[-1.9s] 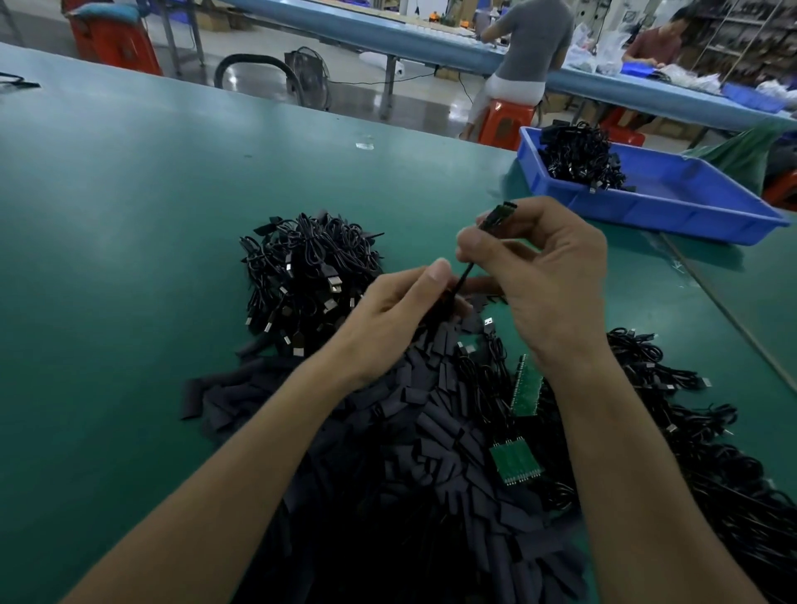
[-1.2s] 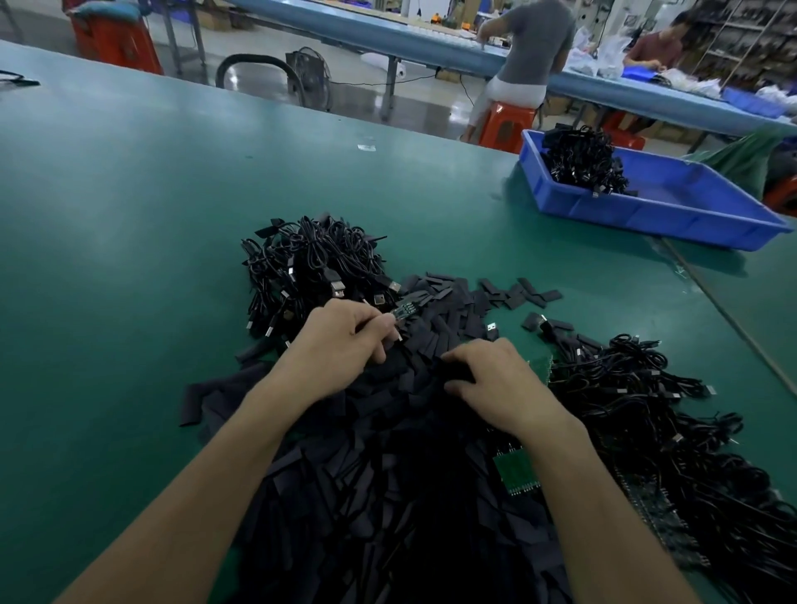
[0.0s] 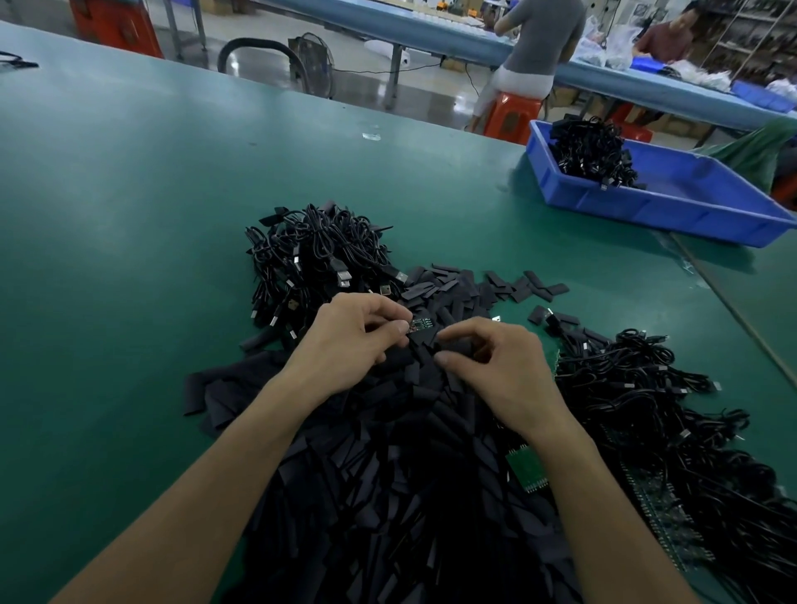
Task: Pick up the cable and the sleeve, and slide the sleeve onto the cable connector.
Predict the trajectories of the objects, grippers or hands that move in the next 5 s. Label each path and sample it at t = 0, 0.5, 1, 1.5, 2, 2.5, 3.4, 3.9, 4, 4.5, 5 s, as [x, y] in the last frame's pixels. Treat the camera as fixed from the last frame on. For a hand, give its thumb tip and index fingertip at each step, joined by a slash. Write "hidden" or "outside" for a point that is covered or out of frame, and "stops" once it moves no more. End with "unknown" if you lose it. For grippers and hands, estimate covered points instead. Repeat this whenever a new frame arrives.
black USB cable with small circuit board: [412, 326] [419, 322] [427, 325] [425, 334] [425, 333] [422, 336] [423, 340] [423, 343] [424, 344] stops
flat black sleeve: [451, 345] [472, 327] [474, 326] [464, 335] [461, 334] [460, 336] [460, 339] [454, 344] [454, 344] [465, 348] [464, 347]
left hand: [404, 321]/[410, 318] [405, 316]/[415, 318] [413, 320]/[424, 322] [412, 323]/[426, 324] [422, 327]/[421, 319] [421, 330]/[418, 351] [421, 335]/[418, 359] [421, 337]/[411, 364] [424, 337]/[414, 363] [427, 341]/[420, 365] [427, 343]/[419, 369]
right hand: [435, 358]/[436, 338] [450, 324]/[456, 315] [451, 325]/[459, 313] [446, 342]/[448, 323] [441, 341]/[442, 324] [436, 342]/[439, 320] [438, 348]/[440, 324] [443, 346]/[443, 334] [441, 349]/[444, 331] [449, 348]/[446, 334] [445, 356]/[448, 328]

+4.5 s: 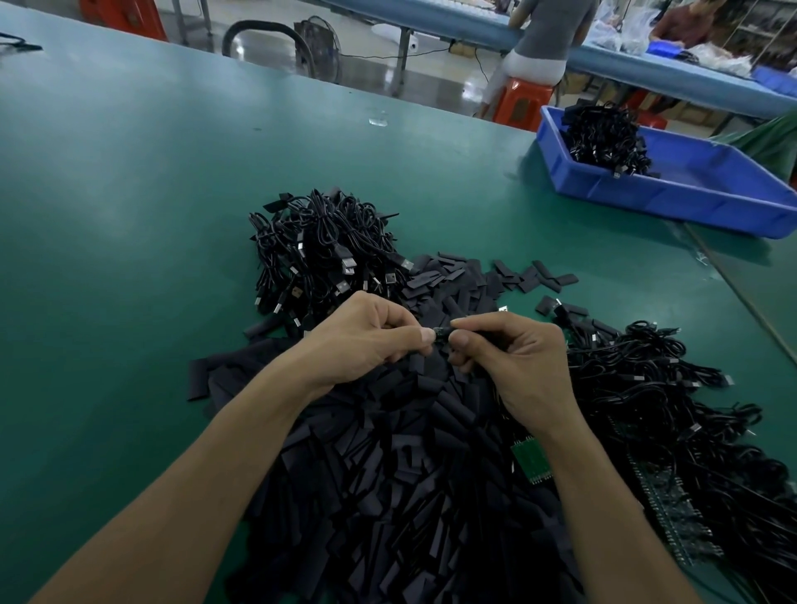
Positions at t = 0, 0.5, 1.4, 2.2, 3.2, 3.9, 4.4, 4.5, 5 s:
black USB cable with small circuit board: [436, 335] [435, 336] [435, 339] [441, 330] [435, 336] [436, 327] [434, 316] [437, 317] [425, 300]
flat black sleeve: [472, 336] [471, 336] [470, 334] [483, 331] [468, 337] [461, 305] [449, 291] [449, 290] [497, 262]
left hand: [433, 329]/[426, 354] [434, 331]/[424, 358] [434, 335]/[426, 361] [435, 324]/[431, 359] [435, 329]/[430, 364] [437, 319]/[435, 347] [438, 307]/[442, 336] [442, 311]/[443, 339] [433, 332]/[429, 288]
right hand: [456, 337]/[452, 322] [451, 345]/[455, 316] [448, 343]/[448, 321] [460, 340]/[461, 313] [449, 335]/[447, 324] [457, 306]/[480, 286] [451, 300]/[467, 272] [452, 297]/[466, 268] [495, 270]/[512, 255]

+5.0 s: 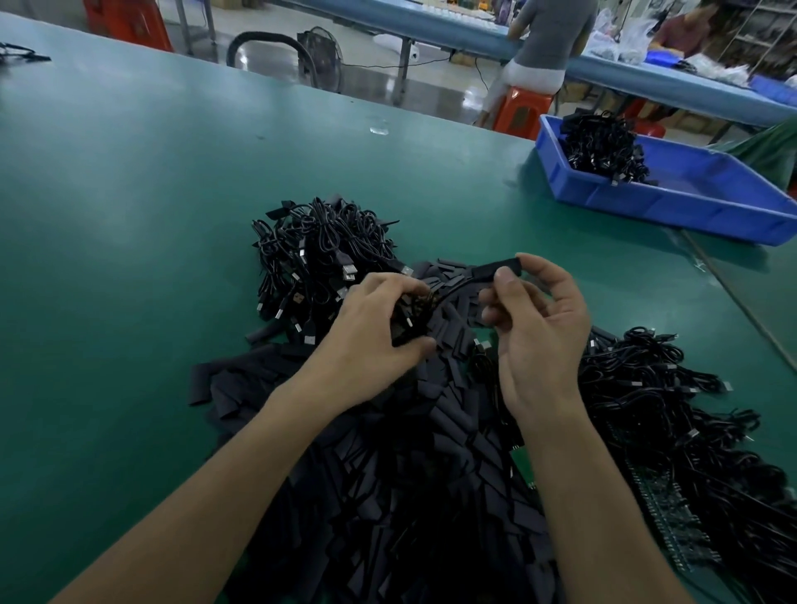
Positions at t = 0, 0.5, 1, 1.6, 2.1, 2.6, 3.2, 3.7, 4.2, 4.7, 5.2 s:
black USB cable with small circuit board: [426, 306] [417, 263] [314, 210] [324, 223] [324, 223] [324, 223] [324, 223] [324, 223] [324, 223] [324, 223] hidden
flat black sleeve: [497, 269] [489, 239] hidden hidden hidden hidden hidden hidden hidden hidden hidden
black USB cable with small circuit board: hidden hidden hidden [523, 463] [461, 350] [457, 329] [451, 316] [486, 285] [450, 299] [433, 293] [407, 269]
black USB cable with small circuit board: hidden hidden hidden [536, 461] [483, 366] [470, 329] [464, 316] [504, 280] [465, 294] [502, 289] [469, 381]
black USB cable with small circuit board: hidden hidden hidden [549, 457] [499, 386] [478, 337] [471, 321] [518, 280] [479, 296] [513, 291] [474, 392]
left hand: [434, 338]/[430, 294] [426, 280]/[412, 291] [342, 203]/[301, 196] [404, 261]/[402, 270] [439, 345]/[436, 324] [462, 350]/[429, 327] [423, 275]/[422, 333] [458, 305]/[445, 284] [464, 309]/[450, 310] [441, 284]/[442, 293] [393, 258]/[410, 239]
right hand: [494, 276]/[511, 262] [516, 252]/[528, 228] [510, 366]/[522, 340] [479, 406]/[518, 394] [489, 347]/[478, 357] [471, 314]/[474, 312] [442, 349]/[473, 297] [502, 277]/[505, 282] [464, 301]/[450, 305] [494, 281]/[494, 287] [458, 334]/[461, 373]

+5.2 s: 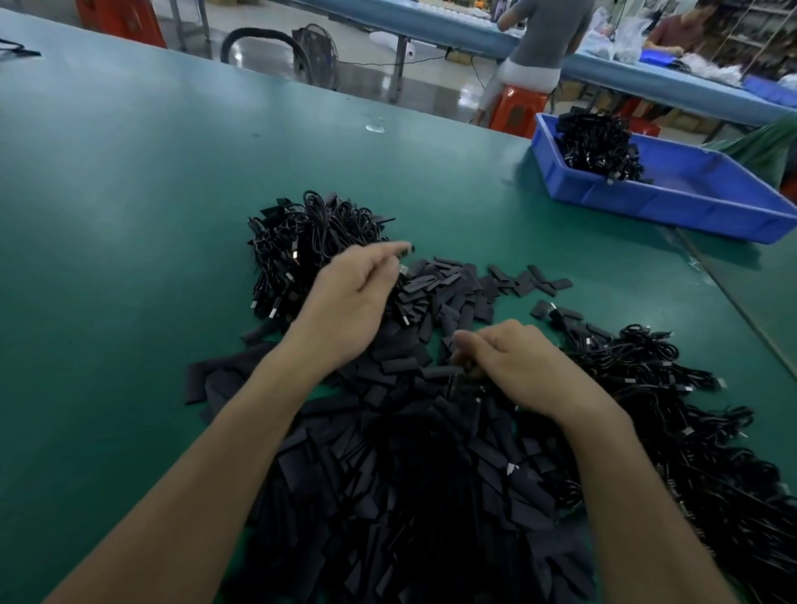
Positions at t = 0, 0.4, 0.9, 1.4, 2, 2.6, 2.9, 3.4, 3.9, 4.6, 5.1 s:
black USB cable with small circuit board: [401, 268] [411, 297] [423, 310] [426, 311] [430, 314] [431, 315] [429, 317] [428, 333] stops
flat black sleeve: hidden [456, 353] [467, 317] [474, 314] [472, 317] [473, 322] [469, 322] [461, 332] [465, 330] stops
black USB cable with small circuit board: [463, 380] [459, 399] stops
black USB cable with small circuit board: [468, 391] [460, 411] stops
left hand: [387, 257]/[404, 238] [410, 306]/[406, 296] [416, 316]/[421, 304] [416, 315]/[423, 307] [418, 315]/[425, 314] [422, 317]/[425, 314] [421, 318]/[425, 318] [421, 332]/[427, 324] [421, 327]/[420, 322] [438, 322]/[420, 338] [430, 323]/[429, 347]
right hand: [453, 333]/[456, 372] [455, 357]/[452, 349] [456, 316]/[447, 304] [452, 314]/[454, 296] [448, 321]/[452, 299] [454, 323]/[454, 310] [447, 330]/[451, 305] [447, 343]/[441, 318] [447, 337]/[442, 315] stops

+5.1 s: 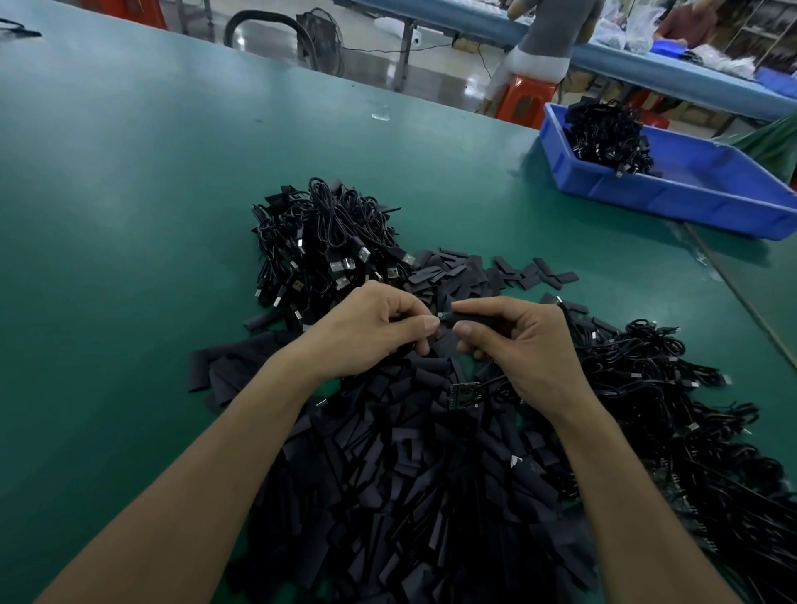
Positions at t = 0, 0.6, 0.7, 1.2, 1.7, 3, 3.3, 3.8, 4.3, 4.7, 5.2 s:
black USB cable with small circuit board: [437, 320] [439, 325] [439, 325] [435, 318] [438, 321] [422, 250] [330, 190] [329, 211] stops
flat black sleeve: [479, 323] [476, 324] [477, 324] [466, 295] [468, 293] [450, 195] [321, 156] [310, 168] stops
black USB cable with small circuit board: [466, 390] [466, 390] [466, 390] [466, 390] [466, 390] [466, 390] [466, 391] [489, 286] [488, 298] [504, 307] [412, 215]
black USB cable with small circuit board: [467, 402] [467, 402] [467, 402] [467, 402] [467, 402] [467, 402] [465, 402] [500, 289] [506, 302] [531, 314] [555, 291]
left hand: [438, 314]/[436, 338] [440, 317]/[431, 343] [440, 319]/[432, 344] [442, 309]/[438, 335] [449, 305]/[447, 335] [436, 271]/[418, 244] [363, 181]/[329, 159] [474, 267]/[463, 262] [494, 315]/[484, 316] [504, 313]/[507, 312] [409, 214]/[421, 218]
right hand: [455, 326]/[451, 305] [452, 328]/[452, 306] [453, 326]/[451, 308] [470, 297]/[484, 279] [470, 300]/[485, 277] [471, 294]/[479, 263] [454, 409]/[446, 384] [484, 295]/[491, 286] [499, 296]/[493, 298] [525, 284]/[520, 295] [532, 262]/[545, 268]

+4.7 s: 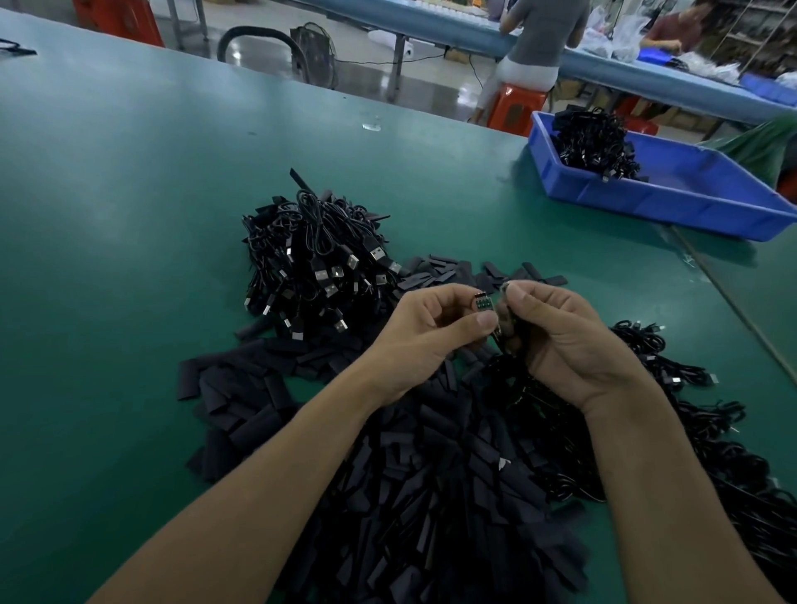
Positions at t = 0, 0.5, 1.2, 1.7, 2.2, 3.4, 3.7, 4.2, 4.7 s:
black USB cable with small circuit board: [486, 311] [393, 224] [403, 284] [406, 290] [414, 305] [417, 322] [420, 316] [418, 320] [416, 314]
black USB cable with small circuit board: [511, 318] [534, 294] [449, 531] stops
flat black sleeve: hidden hidden [430, 365] [460, 305] [465, 306] [451, 323] stops
left hand: [487, 317]/[489, 316] [390, 223]/[402, 226] [394, 295]/[396, 285] [397, 301]/[395, 293] [402, 311]/[402, 303] [407, 325]/[416, 320] [419, 314]/[402, 315] [425, 315]/[415, 330] [412, 305]/[415, 332]
right hand: [506, 288]/[500, 299] [513, 267]/[524, 272] [409, 375]/[415, 365] [440, 304]/[436, 293] [438, 309]/[444, 288] [431, 330]/[428, 306] [434, 322]/[433, 301] [433, 327]/[429, 303] [437, 319]/[436, 304]

